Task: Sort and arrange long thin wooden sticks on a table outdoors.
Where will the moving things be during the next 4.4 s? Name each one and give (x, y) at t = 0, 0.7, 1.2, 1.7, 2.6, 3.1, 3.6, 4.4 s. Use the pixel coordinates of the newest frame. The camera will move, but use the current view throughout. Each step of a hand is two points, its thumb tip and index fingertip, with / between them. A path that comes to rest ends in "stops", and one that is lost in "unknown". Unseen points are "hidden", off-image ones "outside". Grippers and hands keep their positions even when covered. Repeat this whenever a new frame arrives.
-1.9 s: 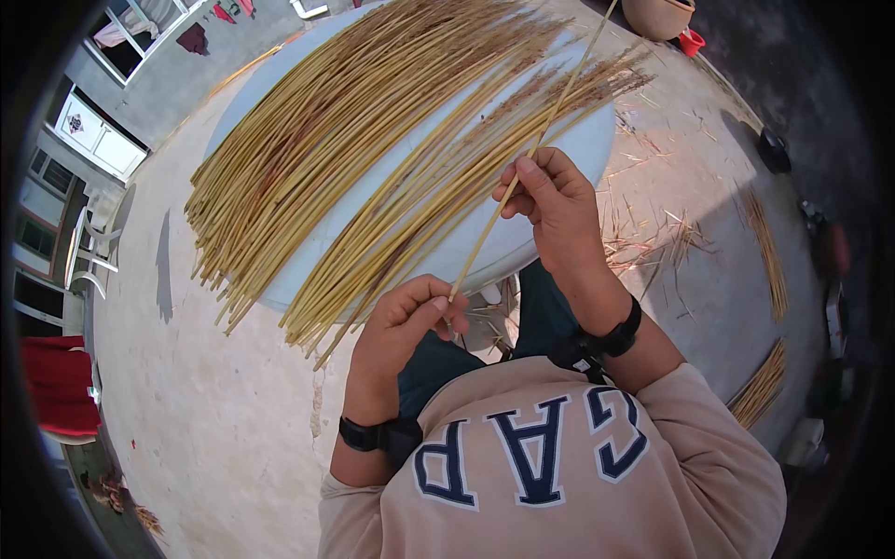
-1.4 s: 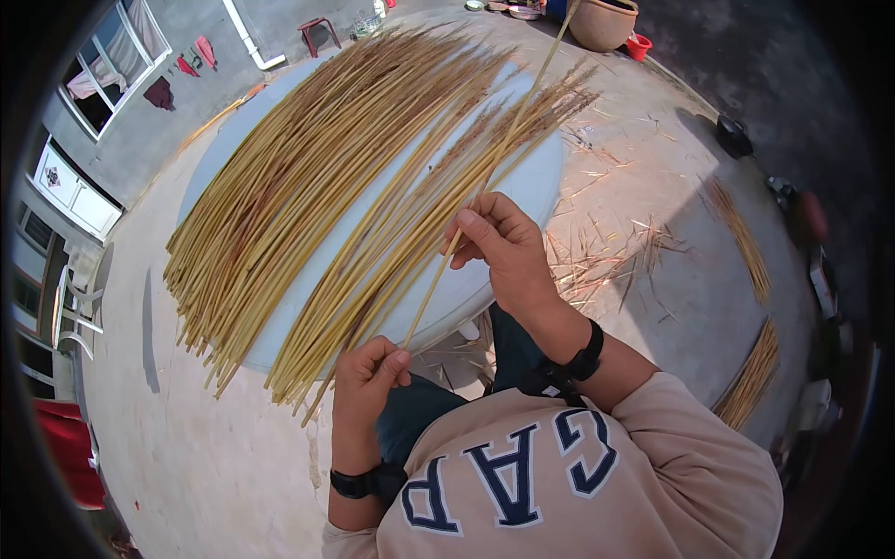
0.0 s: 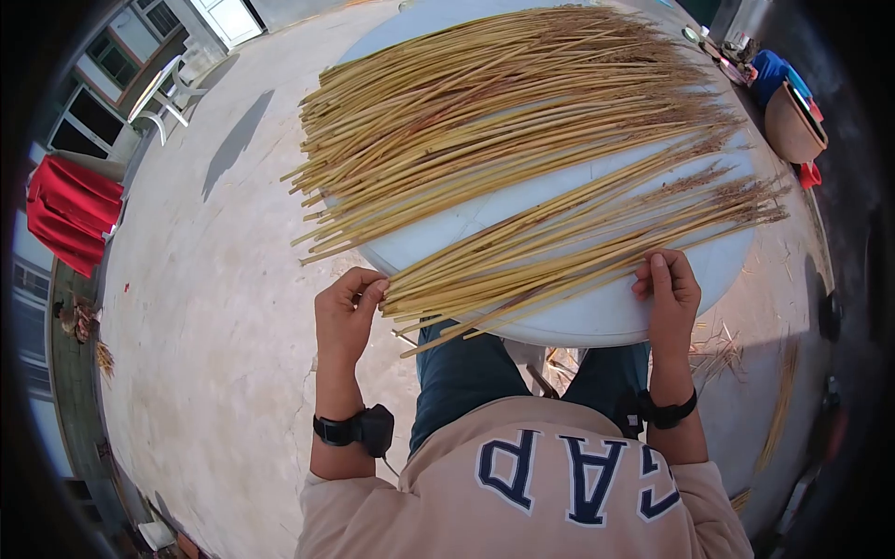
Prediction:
long yellow reed stalk: (559, 204) (542, 195) hidden hidden hidden hidden hidden hidden
left hand: (379, 281)/(377, 279) (365, 240)/(362, 230) (374, 240)/(378, 233) (359, 262)/(362, 245) (400, 206)/(399, 191) (399, 188)/(399, 181) (400, 186)/(392, 193) (403, 195)/(397, 190)

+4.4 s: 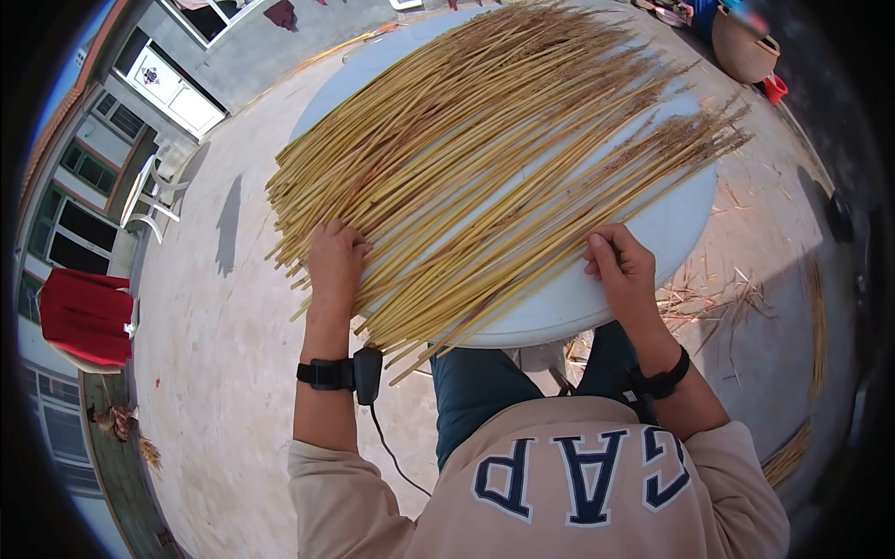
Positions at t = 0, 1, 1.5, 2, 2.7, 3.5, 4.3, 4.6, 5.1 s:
long yellow reed stalk: hidden (540, 190) (624, 239) (566, 247) (473, 255) (492, 242) hidden hidden hidden
left hand: (365, 247)/(358, 244) (408, 307)/(411, 302) (487, 337)/(481, 328) (395, 349)/(389, 341) (299, 346)/(285, 334) (360, 322)/(337, 289) (353, 298)/(352, 290) (372, 290)/(368, 285) (355, 285)/(351, 280)
right hand: (596, 240)/(589, 242) (601, 241)/(593, 241) (624, 262)/(606, 259) (636, 200)/(622, 205) (583, 196)/(575, 205) (575, 215)/(570, 211) (568, 225)/(568, 213) stops

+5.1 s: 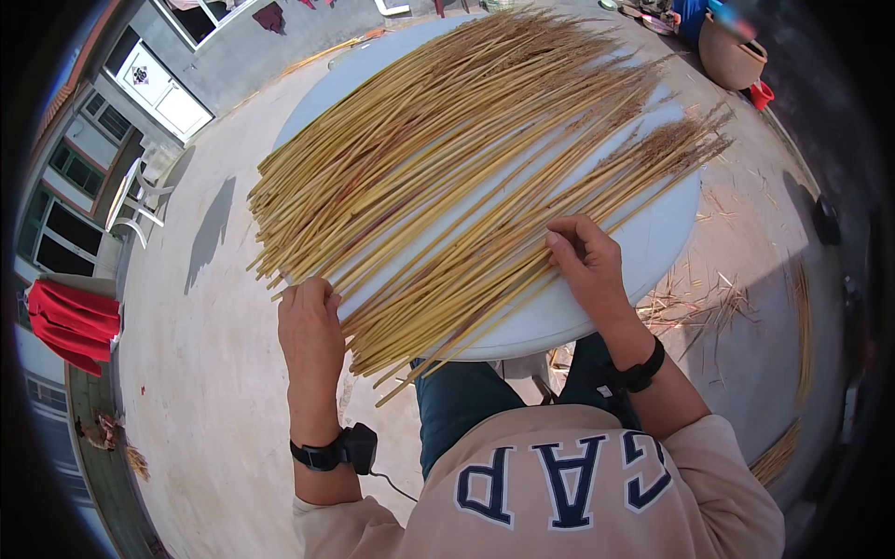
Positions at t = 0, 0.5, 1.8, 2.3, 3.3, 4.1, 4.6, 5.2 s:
long yellow reed stalk: (482, 189) (479, 175) (688, 271) (675, 241) (517, 212) hidden hidden hidden
left hand: (334, 299)/(330, 294) (303, 312)/(307, 305) (479, 319)/(477, 304) (491, 333)/(504, 324) (337, 316)/(336, 316) (277, 332)/(273, 304) (282, 321)/(274, 307) (312, 331)/(317, 330)
right hand: (553, 237)/(552, 231) (551, 236)/(551, 230) (660, 288)/(639, 277) (676, 229)/(647, 236) (592, 219)/(573, 229) (579, 232)/(569, 239) stops

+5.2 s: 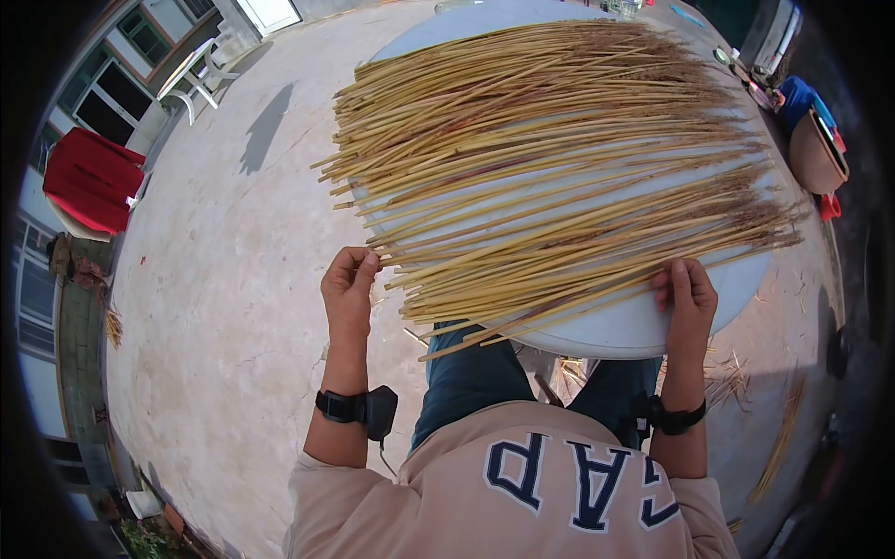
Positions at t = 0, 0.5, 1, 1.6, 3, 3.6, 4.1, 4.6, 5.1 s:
long yellow reed stalk with loose sheath: hidden hidden (566, 126) (555, 105) (732, 282) (739, 251) (637, 129) (737, 255) (724, 253)
left hand: (371, 256)/(376, 257) (425, 229)/(423, 201) (433, 170)/(434, 158) (435, 122)/(430, 120) (571, 325)/(565, 320) (567, 314)/(562, 321) (539, 274)/(547, 289) (591, 326)/(587, 333) (573, 322)/(568, 325)
right hand: (680, 262)/(665, 266) (676, 262)/(664, 266) (673, 261)/(661, 266) (678, 262)/(664, 265) (733, 295)/(721, 279) (724, 292)/(713, 286) (788, 317)/(784, 300) (672, 321)/(658, 310) (677, 310)/(660, 313)

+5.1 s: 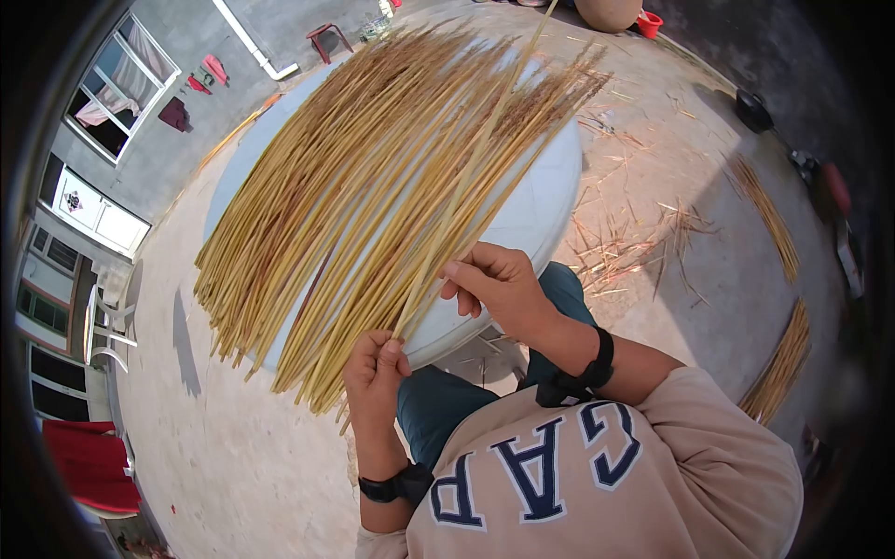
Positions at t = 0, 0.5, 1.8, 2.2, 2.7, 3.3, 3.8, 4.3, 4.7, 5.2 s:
long yellow reed stalk with loose sheath: (464, 182) (317, 179) (485, 128) (501, 140) (509, 134) (425, 146) (368, 157) (395, 152) (358, 191) (379, 155)
long bent strip of reed sheath: hidden hidden hidden hidden hidden (493, 142) (453, 150) (443, 162) (401, 152) (462, 118)
left hand: (391, 339)/(397, 342) (340, 312)/(352, 315) (452, 296)/(457, 301) (455, 301)/(459, 303) (455, 297)/(455, 303) (433, 291)/(441, 302) (410, 287)/(421, 294) (420, 286)/(432, 292) (402, 286)/(415, 292) (410, 286)/(424, 291)
right hand: (448, 265)/(442, 279) (461, 288)/(457, 295) (477, 217)/(467, 226) (478, 222)/(467, 228) (482, 223)/(465, 226) (472, 225)/(457, 226) (473, 247)/(454, 246) (454, 263)/(444, 263) (524, 206)/(511, 212) (689, 136)/(676, 124)

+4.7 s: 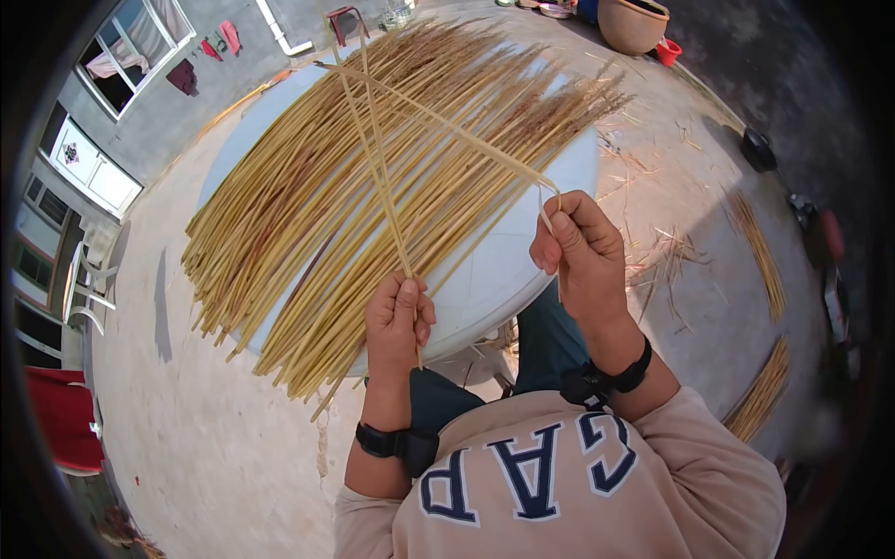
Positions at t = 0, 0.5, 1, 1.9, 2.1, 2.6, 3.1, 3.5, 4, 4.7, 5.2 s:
long yellow reed stalk with loose sheath: (380, 175) (409, 141) (478, 140) (461, 135) (471, 130) (482, 117) (472, 105) (417, 109) (431, 119) (481, 108) (427, 112)
long bent strip of reed sheath: (468, 140) (540, 118) (540, 118) (540, 118) (540, 118) (540, 118) (540, 118) hidden hidden hidden hidden
left hand: (414, 281)/(426, 289) (423, 282)/(436, 288) (441, 293)/(446, 294) (429, 286)/(441, 289) (435, 287)/(446, 291) (445, 295)/(451, 303) (437, 285)/(443, 293) (425, 283)/(436, 291) (432, 285)/(439, 287) (434, 287)/(439, 292) (429, 280)/(440, 290)
right hand: (560, 217)/(546, 220) (708, 172)/(697, 158) (458, 251)/(454, 254) (654, 146)/(619, 139) (490, 238)/(477, 237) (452, 244)/(449, 258) (452, 243)/(445, 253) (563, 155)/(547, 159) (437, 266)/(437, 268) (440, 269)/(437, 272) (609, 128)/(591, 140)

